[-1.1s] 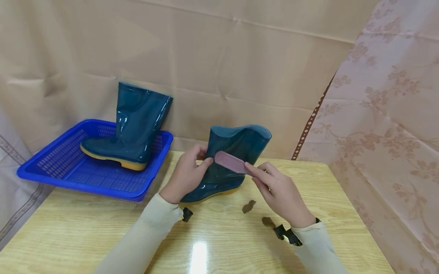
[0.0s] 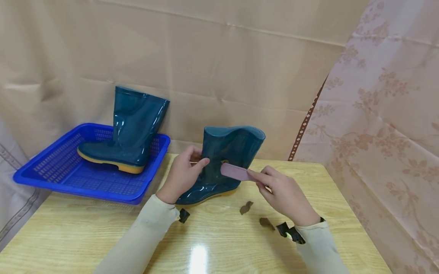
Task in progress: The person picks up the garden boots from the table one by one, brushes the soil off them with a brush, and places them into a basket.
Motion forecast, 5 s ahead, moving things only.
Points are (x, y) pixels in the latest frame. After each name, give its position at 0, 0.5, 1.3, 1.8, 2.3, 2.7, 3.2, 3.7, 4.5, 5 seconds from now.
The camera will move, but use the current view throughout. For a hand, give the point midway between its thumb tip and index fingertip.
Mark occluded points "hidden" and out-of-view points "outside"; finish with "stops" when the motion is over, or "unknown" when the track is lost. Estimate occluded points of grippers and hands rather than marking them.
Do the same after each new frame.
pink cleaning brush: (244, 174) (240, 172) (246, 174) (243, 167) (246, 172) (249, 176) (245, 167) (247, 177) (246, 173) (246, 184)
brown soil clump: (224, 162) hidden hidden hidden hidden (226, 166) hidden hidden (228, 202) (228, 202)
right hand: (253, 178) (250, 177) (254, 177) (251, 173) (255, 176) (257, 178) (254, 172) (255, 180) (253, 176) (252, 188)

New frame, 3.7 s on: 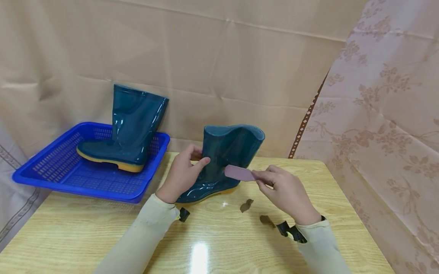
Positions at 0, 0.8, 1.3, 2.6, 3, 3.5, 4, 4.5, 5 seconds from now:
teal rubber boot with yellow sole: (220, 165) (221, 164) (221, 165) (220, 167) (219, 165) (220, 165) (220, 165) (215, 156) (214, 148)
pink cleaning brush: (248, 175) (246, 171) (246, 182) (245, 170) (245, 178) (243, 167) (244, 177) (261, 154) (279, 147)
left hand: (208, 157) (208, 156) (208, 156) (206, 157) (207, 158) (207, 157) (205, 156) (197, 143) (197, 128)
right hand: (255, 178) (253, 175) (253, 186) (252, 175) (251, 181) (250, 173) (252, 181) (271, 165) (286, 160)

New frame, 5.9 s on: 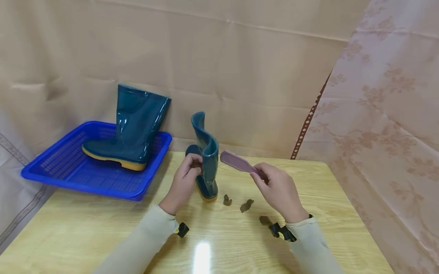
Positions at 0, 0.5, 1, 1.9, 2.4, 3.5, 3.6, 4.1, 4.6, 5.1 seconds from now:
teal rubber boot with yellow sole: (207, 159) (211, 158) (223, 144) (221, 159) stops
pink cleaning brush: (244, 165) (247, 163) (258, 154) (249, 160) (241, 163) (240, 161) (240, 160) (238, 163) (237, 165) (235, 171)
brown soil clump: hidden hidden (226, 150) (219, 158) (217, 159) (218, 162) stops
left hand: (203, 164) (214, 166) (210, 133) (202, 140) (202, 147) stops
right hand: (252, 173) (256, 171) (266, 165) (257, 169) (251, 168) (249, 168) (249, 169) (246, 170) (244, 171) (242, 176)

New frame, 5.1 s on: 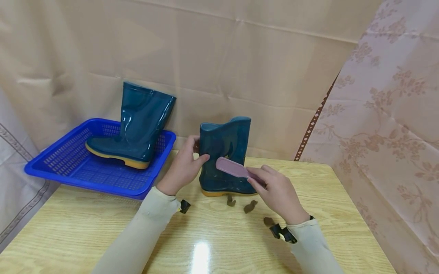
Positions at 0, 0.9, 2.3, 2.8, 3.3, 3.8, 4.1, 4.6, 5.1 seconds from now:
pink cleaning brush: (241, 171) (241, 177) (241, 176) (237, 188) (242, 171) (244, 167) (245, 171) (242, 171) (244, 185)
brown soil clump: (221, 162) (223, 161) (225, 162) (216, 184) (206, 206) stops
right hand: (248, 176) (249, 181) (248, 179) (243, 189) (249, 176) (252, 173) (252, 175) (249, 176) (250, 186)

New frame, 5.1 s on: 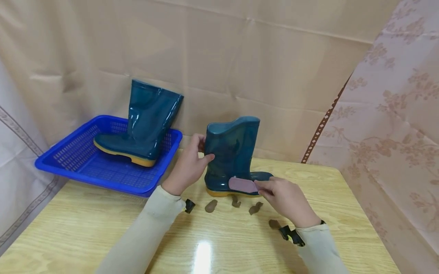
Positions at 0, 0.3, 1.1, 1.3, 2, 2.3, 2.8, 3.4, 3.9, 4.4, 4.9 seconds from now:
teal rubber boot with yellow sole: (232, 161) (233, 160) (233, 162) (233, 164) (231, 161) (232, 162) (233, 162) (232, 151) (223, 147) (223, 142) (227, 144)
pink cleaning brush: (250, 186) (255, 194) (249, 189) (248, 184) (251, 185) (249, 188) (258, 163) (281, 151) (277, 170) (273, 173) (271, 175)
left hand: (212, 148) (211, 147) (212, 149) (211, 149) (211, 147) (209, 147) (214, 150) (213, 135) (203, 128) (201, 124) (205, 126)
right hand: (257, 188) (261, 195) (255, 192) (255, 187) (257, 188) (256, 193) (269, 176) (290, 168) (286, 181) (282, 184) (281, 185)

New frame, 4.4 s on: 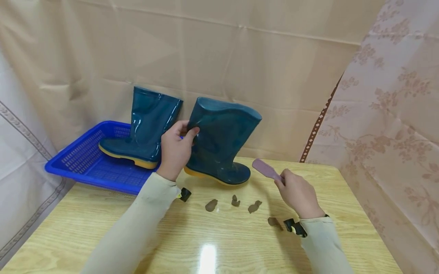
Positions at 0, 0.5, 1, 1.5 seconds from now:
teal rubber boot with yellow sole: (219, 142) (223, 144) (215, 139) (200, 129)
left hand: (198, 126) (202, 128) (192, 123) (170, 109)

